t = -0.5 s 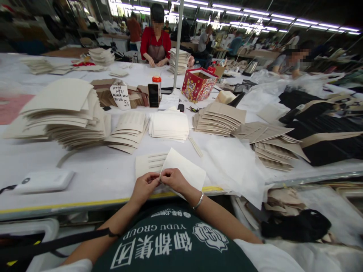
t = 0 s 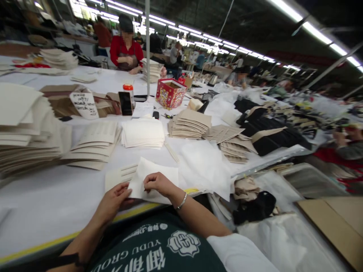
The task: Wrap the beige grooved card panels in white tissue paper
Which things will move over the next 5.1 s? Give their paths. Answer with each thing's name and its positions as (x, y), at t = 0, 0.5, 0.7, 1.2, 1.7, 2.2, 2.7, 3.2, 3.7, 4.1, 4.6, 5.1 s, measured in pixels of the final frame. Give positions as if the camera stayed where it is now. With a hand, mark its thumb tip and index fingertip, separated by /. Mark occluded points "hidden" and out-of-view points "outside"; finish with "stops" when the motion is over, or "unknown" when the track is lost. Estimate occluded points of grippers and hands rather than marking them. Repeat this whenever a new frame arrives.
beige cover sheet with white backing: (153, 181) (143, 183) (145, 184) (150, 191) (142, 210) (136, 176) (135, 177) (135, 174) (136, 174) (136, 174) (135, 176) (137, 178)
left hand: (134, 191)/(132, 184) (121, 188)/(119, 175) (125, 191)/(125, 181) (118, 199)/(125, 190) (125, 215)/(132, 209) (125, 187)/(120, 180) (125, 186)/(121, 182) (126, 185)/(122, 181) (127, 185)/(122, 182) (128, 185)/(122, 181) (127, 184)/(122, 180) (122, 194)/(119, 185)
right hand: (149, 184)/(148, 185) (226, 152)/(226, 153) (210, 158)/(211, 149) (177, 184)/(177, 184) (164, 205)/(158, 197) (158, 179)/(160, 178) (160, 182)/(164, 183) (163, 178)/(165, 181) (164, 179)/(165, 182) (164, 179)/(165, 182) stops

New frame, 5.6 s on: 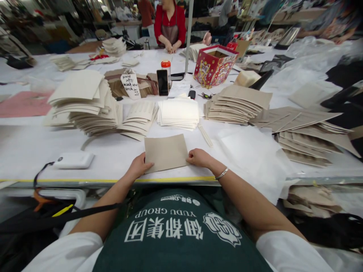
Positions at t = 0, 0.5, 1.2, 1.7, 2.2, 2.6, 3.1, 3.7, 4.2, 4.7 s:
beige cover sheet with white backing: (166, 153) (165, 153) (158, 152) (157, 152) (157, 153) (156, 153) (156, 155) (156, 155) (156, 155) (156, 152)
left hand: (152, 163)/(151, 156) (151, 164)/(145, 148) (174, 172)/(179, 169) (179, 165)/(178, 166) (177, 164)/(177, 164) (177, 164)/(177, 163) (177, 163)/(178, 161) (157, 177)/(161, 170) (146, 176)/(146, 170) (152, 170)/(154, 167)
right hand: (189, 160)/(191, 161) (190, 159)/(190, 160) (181, 156)/(182, 160) (182, 153)/(182, 155) (181, 147)/(181, 149) (181, 142)/(180, 144) (180, 138)/(180, 135) (167, 175)/(162, 170) (172, 175)/(167, 171) (170, 167)/(169, 167)

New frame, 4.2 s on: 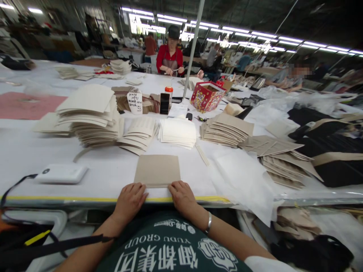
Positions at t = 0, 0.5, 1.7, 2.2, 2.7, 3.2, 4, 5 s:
beige cover sheet with white backing: (158, 171) (158, 168) (159, 171) (158, 172) (158, 174) (159, 182) stops
left hand: (146, 194)/(146, 188) (153, 187)/(154, 184) (155, 177)/(147, 175) (152, 171)/(146, 170) (157, 170)/(156, 168) (161, 174)/(164, 168) (154, 175)/(152, 166) (168, 178)/(168, 166)
right hand: (172, 193)/(168, 189) (172, 185)/(169, 185) (166, 179)/(171, 176) (169, 172)/(171, 171) (165, 170)/(165, 169) (165, 172)/(162, 167) (183, 174)/(179, 167) (200, 156)/(201, 154)

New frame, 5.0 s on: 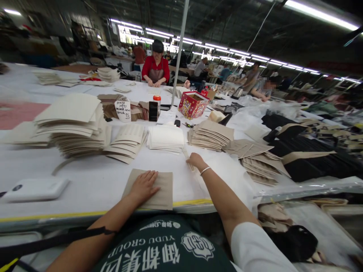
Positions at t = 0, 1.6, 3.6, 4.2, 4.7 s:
beige cover sheet with white backing: (149, 189) (159, 185) (159, 176) (155, 172) (155, 172)
flat cream creasing stick: (188, 159) (156, 161) (192, 189) (181, 170) (174, 178)
left hand: (158, 186)/(157, 174) (140, 184)/(144, 176) (161, 184)/(166, 180) (159, 186)/(159, 173) (160, 185)/(160, 173)
right hand: (188, 162)/(190, 160) (155, 163)/(154, 165) (184, 189)/(182, 189) (175, 170)/(173, 171) (169, 179)/(168, 182)

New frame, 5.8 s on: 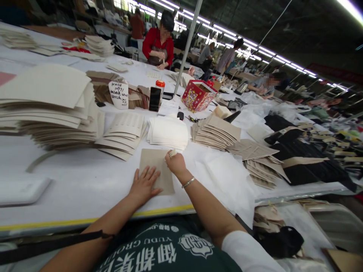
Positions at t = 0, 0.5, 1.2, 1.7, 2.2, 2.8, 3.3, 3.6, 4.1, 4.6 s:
flat cream creasing stick: (172, 154) (170, 153) (173, 183) (169, 184) (165, 177) (163, 187) (160, 179) (162, 155) (156, 157) (158, 164)
left hand: (159, 188)/(159, 173) (156, 191)/(157, 173) (156, 194)/(155, 173) (155, 196)/(154, 173) (156, 196)/(154, 172) (151, 197)/(149, 170) (150, 198)/(148, 171) (144, 199)/(143, 171) (147, 197)/(143, 171) (143, 203)/(143, 173)
right hand: (168, 156)/(167, 160) (167, 156)/(164, 158) (166, 185)/(164, 192) (163, 182)/(162, 184) (160, 177)/(159, 180) (156, 186)/(155, 189) (153, 181)/(152, 185) (158, 156)/(155, 160) (151, 159)/(149, 165) (150, 168)/(148, 173)

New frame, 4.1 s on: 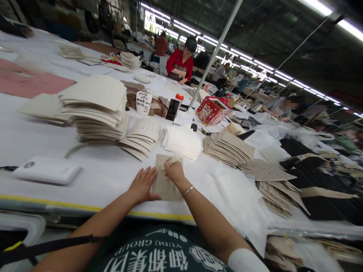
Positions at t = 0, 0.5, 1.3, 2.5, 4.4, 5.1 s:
beige cover sheet with white backing: (168, 178) (169, 179) (168, 180) (170, 179) (283, 168) (283, 168)
flat cream creasing stick: (172, 162) (173, 169) (163, 164) (221, 206) (222, 167) (222, 167)
left hand: (159, 198)/(158, 173) (155, 204)/(158, 174) (151, 167)/(158, 159) (177, 171)/(175, 161) (162, 145)/(161, 138) (143, 145)/(150, 139)
right hand: (167, 163)/(164, 167) (166, 171)/(164, 175) (160, 161)/(158, 166) (203, 200)/(200, 207) unknown

